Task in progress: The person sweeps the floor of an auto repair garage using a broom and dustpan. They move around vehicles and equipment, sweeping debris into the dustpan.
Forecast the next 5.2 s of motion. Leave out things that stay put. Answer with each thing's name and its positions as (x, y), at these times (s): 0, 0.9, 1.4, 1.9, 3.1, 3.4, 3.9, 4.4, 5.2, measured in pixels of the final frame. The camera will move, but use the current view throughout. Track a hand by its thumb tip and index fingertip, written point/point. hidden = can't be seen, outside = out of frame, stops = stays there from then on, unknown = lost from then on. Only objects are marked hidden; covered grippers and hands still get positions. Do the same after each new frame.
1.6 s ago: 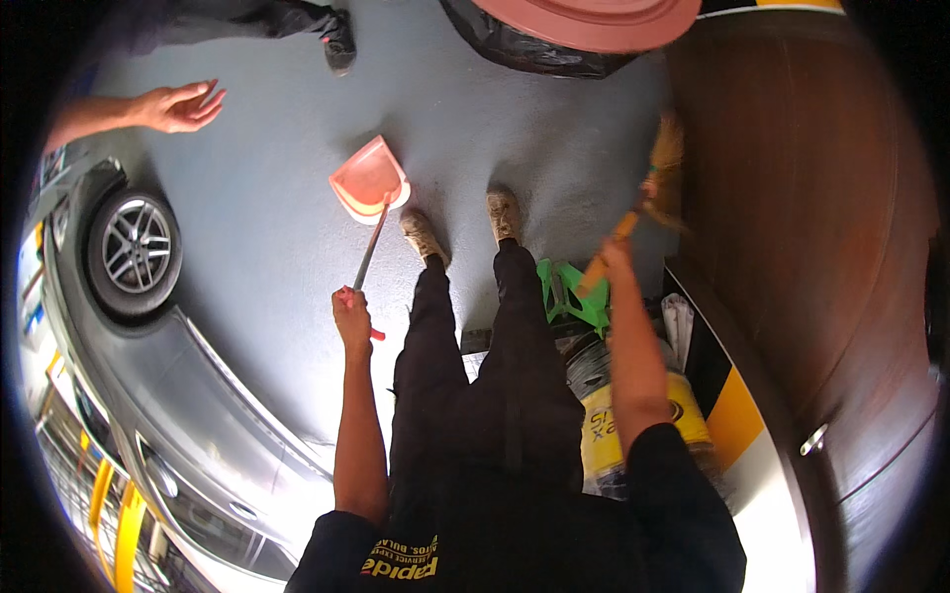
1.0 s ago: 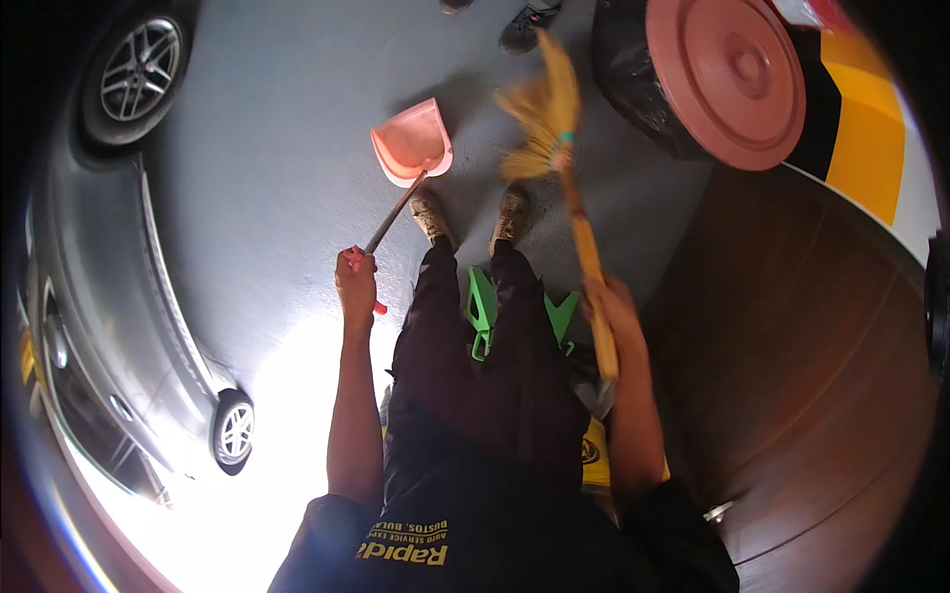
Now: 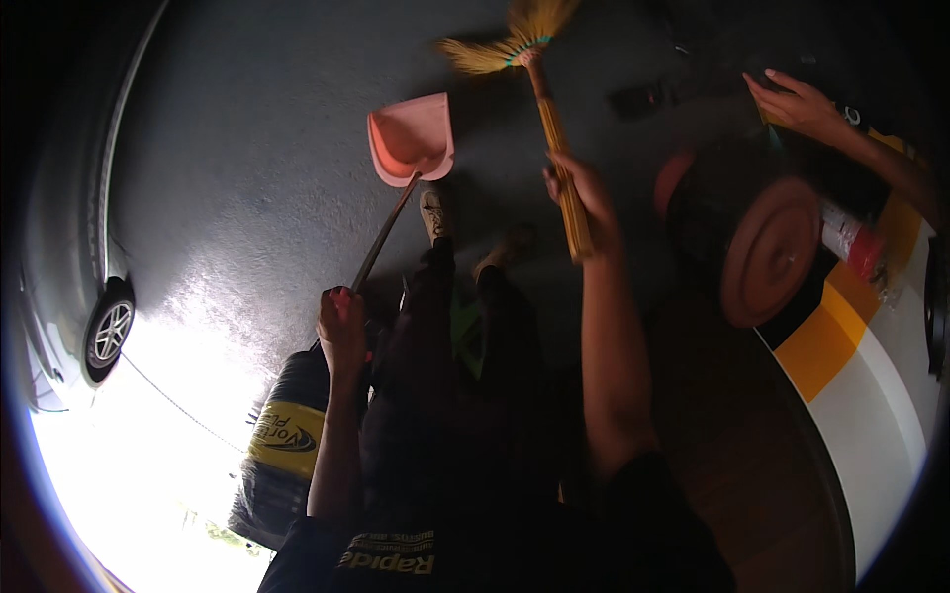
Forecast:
pink long-handled dustpan: (411, 144) (360, 135) (262, 160) (190, 244) outside outside outside outside outside
yellow straw broom: (536, 74) (478, 53) (363, 112) (351, 218) (635, 156) outside outside outside (796, 90)
left hand: (356, 296)/(348, 296) (345, 279)/(348, 277) (249, 374)/(254, 366) (245, 397)/(246, 393) outside outside outside outside outside
right hand: (556, 152)/(548, 155) (514, 75)/(511, 84) (404, 278)/(416, 251) (374, 235)/(385, 238) (653, 207)/(657, 218) outside outside outside (789, 108)/(788, 116)

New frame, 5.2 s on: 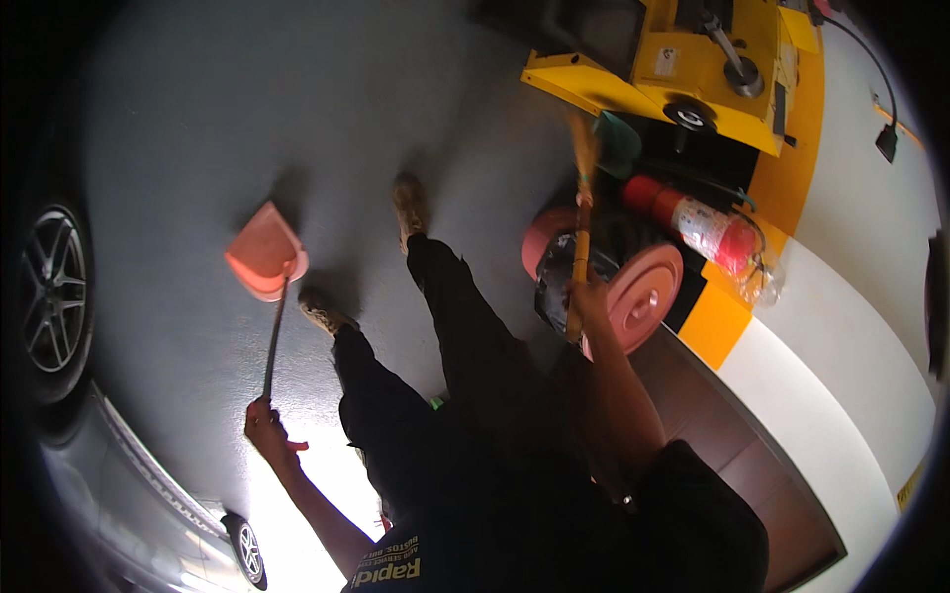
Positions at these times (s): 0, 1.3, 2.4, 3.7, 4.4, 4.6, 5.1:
pink long-handled dustpan: (269, 255) (226, 235) (218, 245) hidden hidden hidden hidden
yellow straw broom: (583, 211) (226, 62) (114, 167) hidden hidden hidden hidden
left hand: (262, 400)/(268, 403) (269, 359)/(276, 368) (293, 347)/(299, 341) (59, 190)/(63, 183) (61, 169)/(63, 170) (62, 165)/(66, 166) unknown
right hand: (568, 282)/(577, 263) (260, 96)/(264, 103) (128, 159)/(136, 150) unknown

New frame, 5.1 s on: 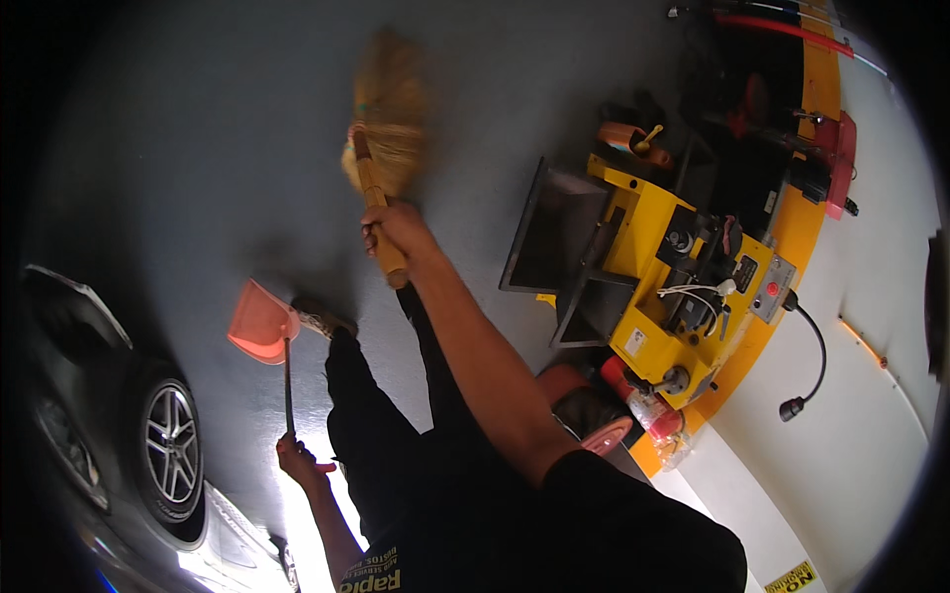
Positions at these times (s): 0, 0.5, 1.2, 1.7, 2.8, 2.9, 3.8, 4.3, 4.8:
pink long-handled dustpan: (266, 323) (252, 238) (228, 221) (272, 102) (443, 7) outside outside (245, 51) (216, 80)
yellow straw broom: (364, 151) (599, 126) (160, 70) outside (710, 38) (720, 36) outside outside hidden
left hand: (288, 432)/(291, 437) (262, 363)/(270, 361) (269, 341)/(279, 345) (234, 264)/(243, 269) (394, 35)/(392, 49) (411, 28)/(409, 39) (334, 69)/(330, 85) (258, 149)/(268, 159) (244, 154)/(255, 159)
right hand: (363, 217)/(366, 214) (631, 221)/(627, 214) (182, 107)/(188, 104) (665, 97)/(666, 85) (747, 99)/(738, 96) (734, 84)/(728, 81) outside outside outside

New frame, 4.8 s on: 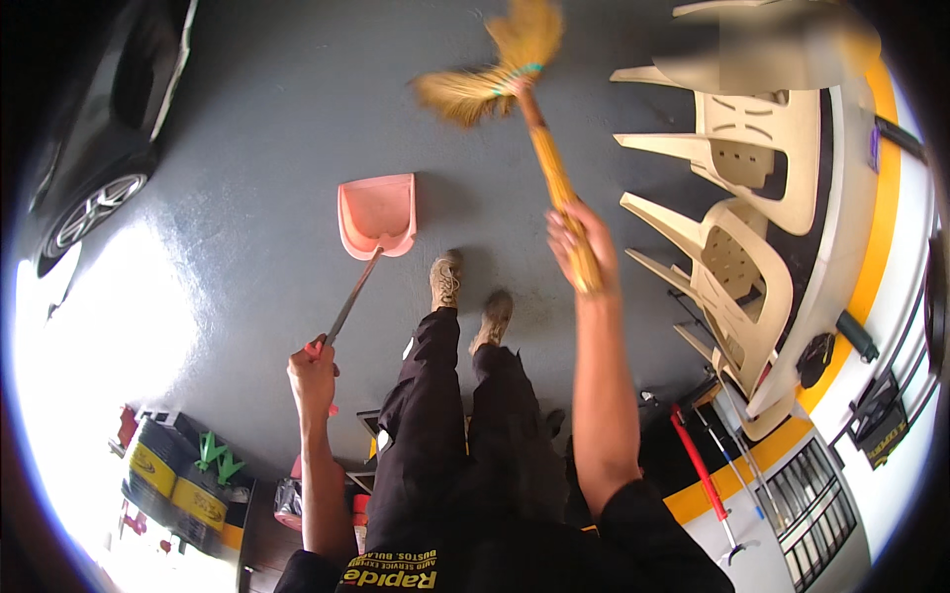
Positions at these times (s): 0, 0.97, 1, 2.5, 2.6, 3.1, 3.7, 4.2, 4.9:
pink long-handled dustpan: (377, 219) (377, 201) (377, 202) (403, 45) (406, 35) (399, 33) (365, 62) (380, 147) (353, 157)
yellow straw broom: (528, 105) outside outside outside outside outside outside outside (221, 160)
left hand: (324, 349)/(326, 339) (329, 364)/(326, 350) (328, 365)/(326, 351) (357, 184)/(359, 191) (376, 158)/(378, 169) (400, 140)/(408, 159) (426, 199)/(424, 201) (485, 255)/(480, 252) (459, 270)/(457, 273)
right hand: (568, 209)/(562, 204) (549, 20)/(547, 26) (573, 29)/(568, 34) (713, 22)/(714, 24) (696, 26)/(700, 28) outside outside outside (275, 138)/(275, 143)

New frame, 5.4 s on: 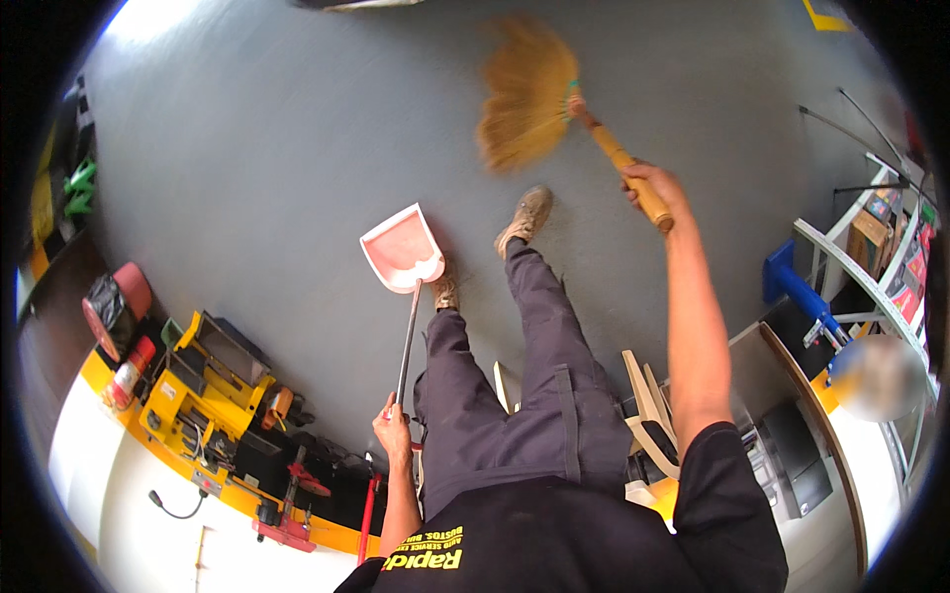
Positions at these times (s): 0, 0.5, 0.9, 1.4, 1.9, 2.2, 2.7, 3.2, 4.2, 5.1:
pink long-handled dustpan: (404, 252) (390, 193) (378, 205) (377, 153) (493, 38) (581, 25) (649, 7) (658, 7) (665, 10) (759, 97)
yellow straw broom: (582, 114) (643, 78) (303, 116) (603, 19) (755, 91) (689, 283) (742, 137) (817, 55) (815, 42) (717, 372)
left hand: (397, 405)/(392, 393) (357, 377)/(361, 364) (323, 341)/(334, 338) (315, 304)/(322, 297) (345, 186)/(347, 173) (465, 87)/(452, 88) (566, 9)/(544, 11) outside outside (763, 45)/(762, 50)
right hand: (623, 168)/(621, 166) (648, 220)/(647, 218) (336, 178)/(339, 167) (643, 68)/(637, 73) (729, 187)/(736, 179) (664, 402)/(663, 388) (734, 166)/(731, 169) (808, 69)/(805, 68) (812, 51)/(809, 49) (703, 378)/(700, 377)

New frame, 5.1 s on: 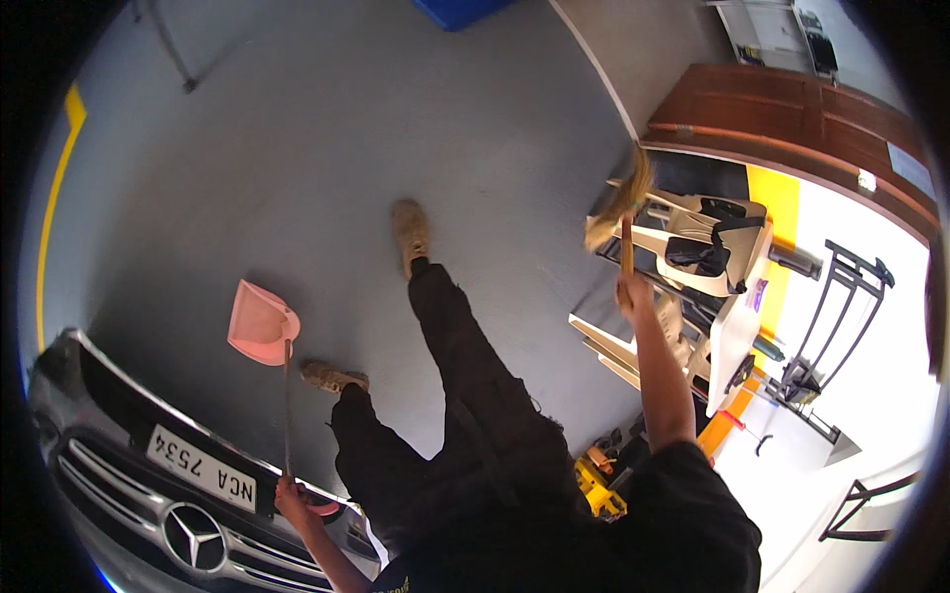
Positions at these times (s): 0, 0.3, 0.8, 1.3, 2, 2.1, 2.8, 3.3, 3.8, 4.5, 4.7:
pink long-handled dustpan: (264, 325) (291, 280) (280, 276) (248, 291) (214, 301) (214, 301) (215, 306) (215, 315) (207, 286) (212, 289) (205, 297)
yellow straw broom: (626, 227) (594, 155) (645, 113) (313, 74) (163, 48) (136, 67) (137, 172) hidden (100, 101) hidden (81, 357)
left hand: (282, 470)/(290, 473) (267, 431)/(276, 431) (267, 418)/(277, 433) (262, 422)/(277, 436) (265, 439)/(267, 426) (267, 437)/(269, 424) (278, 440)/(277, 427) (283, 439)/(283, 426) (250, 402)/(263, 392) (272, 391)/(279, 381) (272, 395)/(279, 384)
right hand: (624, 274)/(622, 279) (579, 181)/(579, 180) (644, 174)/(644, 165) (339, 136)/(342, 129) (189, 54)/(198, 50) (170, 47)/(179, 44) (146, 177)/(164, 167) unknown

